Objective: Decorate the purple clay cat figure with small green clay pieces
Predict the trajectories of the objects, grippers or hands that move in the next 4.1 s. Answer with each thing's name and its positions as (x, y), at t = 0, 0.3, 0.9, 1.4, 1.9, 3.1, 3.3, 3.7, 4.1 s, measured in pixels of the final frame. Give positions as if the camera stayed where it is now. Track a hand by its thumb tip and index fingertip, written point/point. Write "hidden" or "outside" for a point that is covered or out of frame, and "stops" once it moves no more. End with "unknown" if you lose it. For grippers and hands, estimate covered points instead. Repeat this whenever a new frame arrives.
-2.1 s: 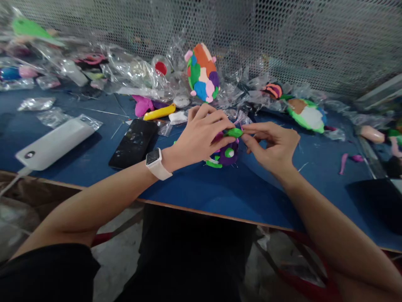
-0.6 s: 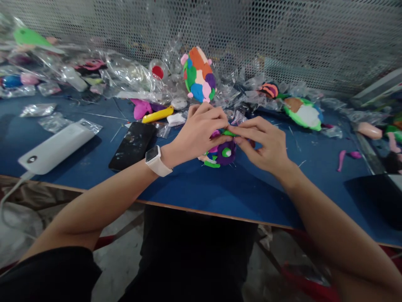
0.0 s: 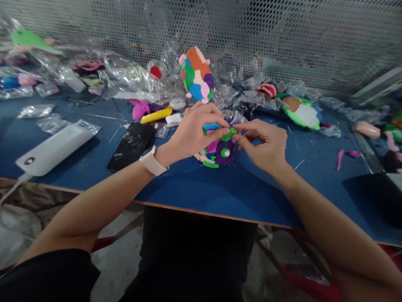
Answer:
small green clay lump: hidden hidden hidden (175, 147) (182, 131) hidden hidden (203, 135) (202, 136)
left hand: (230, 129)/(227, 130) (229, 134)/(225, 131) (220, 110)/(216, 122) (169, 135)/(175, 134) (185, 137)/(185, 132) (221, 136)/(224, 130) (222, 135)/(226, 132) (221, 134)/(223, 130) (220, 133)/(220, 135)
right hand: (233, 134)/(232, 129) (229, 139)/(231, 127) (242, 131)/(239, 119) (251, 146)/(247, 146) (248, 136)/(243, 139) (232, 138)/(229, 134) (233, 138)/(229, 136) (231, 138)/(233, 133) (231, 139)/(233, 134)

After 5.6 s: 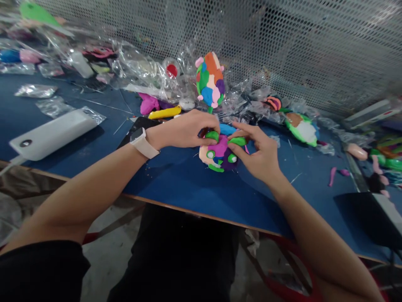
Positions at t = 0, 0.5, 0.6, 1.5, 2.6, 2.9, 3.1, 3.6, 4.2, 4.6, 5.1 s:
small bag of white clay: hidden hidden (190, 121) (225, 127) (226, 154) (226, 157) (237, 156) (243, 153) (244, 134) (242, 141) (245, 139)
left hand: (218, 142)/(215, 142) (200, 112)/(197, 117) (192, 122)/(194, 114) (225, 133)/(231, 118) (241, 161)/(248, 152) (250, 160)/(248, 149) (237, 155)/(248, 141) (241, 161)/(237, 145) (235, 139)/(230, 128) (239, 151)/(238, 134) (234, 148)/(244, 129)
right hand: (229, 145)/(231, 124) (229, 146)/(232, 126) (234, 146)/(239, 126) (243, 149)/(246, 138) (225, 165)/(231, 162) (226, 163)/(228, 158) (233, 159)/(234, 158) (234, 162)/(242, 157) (253, 142)/(252, 140) (256, 146)/(259, 137) (247, 152)/(271, 135)

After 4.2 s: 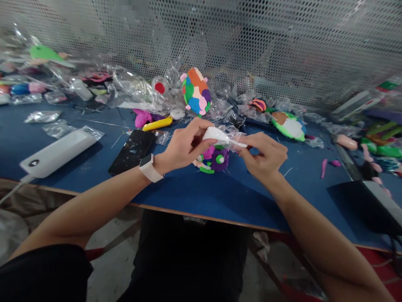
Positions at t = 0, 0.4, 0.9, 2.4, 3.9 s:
small bag of white clay: (220, 137) (217, 144) (219, 142) (212, 155) (212, 154)
left hand: (216, 142)/(213, 132) (221, 152)/(219, 137) (218, 150)/(225, 132) (223, 157)/(225, 154) (226, 156)/(224, 152)
right hand: (236, 143)/(234, 142) (237, 146)/(234, 139) (229, 153)/(239, 136) (227, 153)/(227, 156) (227, 153)/(226, 154)

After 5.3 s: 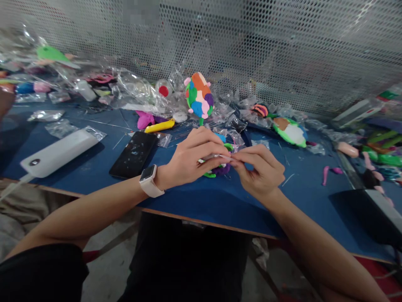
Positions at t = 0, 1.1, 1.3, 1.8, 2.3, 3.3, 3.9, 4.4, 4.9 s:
small bag of black clay: (240, 125) (240, 125) (240, 125) (240, 125) (240, 125) (244, 129) (241, 112) (228, 129) (229, 133)
left hand: (228, 162)/(228, 157) (227, 162)/(227, 157) (229, 162)/(227, 158) (230, 163)/(227, 160) (225, 157)/(222, 157) (192, 125)/(190, 130) (197, 121)/(202, 119) (214, 129)/(214, 133) (221, 140)/(214, 140)
right hand: (230, 158)/(229, 157) (230, 158)/(228, 158) (230, 158)/(228, 159) (230, 159)/(230, 162) (229, 157)/(233, 159) (243, 132)/(245, 123) (238, 123)/(246, 111) (232, 141)/(242, 117) (228, 140)/(236, 142)

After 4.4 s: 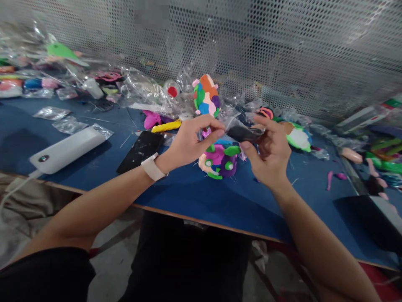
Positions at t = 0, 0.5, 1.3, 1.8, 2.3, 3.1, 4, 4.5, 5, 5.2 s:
small bag of black clay: (239, 132) (241, 135) (232, 133) (234, 136) (238, 141) (235, 146) (229, 150) (226, 147) (228, 153) (227, 154)
left hand: (225, 131)/(224, 135) (233, 142)/(225, 142) (236, 156)/(226, 154) (236, 159)/(228, 157) (233, 159)/(229, 158) (230, 162)/(220, 169) (232, 166)/(234, 140) (226, 164)/(227, 142) (232, 172)/(223, 151) (233, 173)/(221, 153)
right hand: (242, 143)/(252, 120) (238, 143)/(246, 145) (233, 153)/(233, 152) (233, 155)/(233, 154) (237, 154)/(236, 157) (230, 161)/(235, 170) (241, 154)/(254, 153) (231, 156)/(236, 145) (223, 160)/(229, 149) (225, 158)/(228, 155)

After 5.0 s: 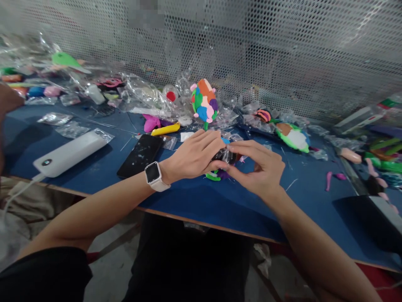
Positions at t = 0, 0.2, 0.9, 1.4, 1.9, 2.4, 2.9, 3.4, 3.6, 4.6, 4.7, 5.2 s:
small bag of black clay: (224, 154) (223, 155) (209, 131) (210, 132) (221, 144) (225, 152) (221, 150) (215, 144) (205, 129) (220, 149) (219, 149) (197, 121)
pinch of black clay: hidden hidden (257, 137) (241, 142) (235, 146) (237, 146) (240, 147) (243, 148) (257, 132) hidden hidden (260, 125)
left hand: (229, 173)/(221, 152) (229, 174)/(219, 154) (216, 135)/(217, 130) (206, 123)/(219, 124) (222, 142)/(229, 134) (233, 165)/(244, 145) (233, 160)/(229, 146) (224, 144)/(220, 146) (217, 130)/(212, 133) (232, 155)/(230, 147) (230, 152)/(227, 149) (208, 119)/(205, 123)
right hand: (221, 162)/(226, 150) (222, 160)/(225, 157) (263, 140)/(255, 132) (238, 150)/(239, 136) (237, 148)/(238, 144) (237, 151)/(238, 153) (236, 154)/(245, 160) (241, 149)/(255, 154) (257, 134)/(269, 134) (233, 151)/(240, 154) (232, 151)/(240, 153) (256, 131)/(266, 124)

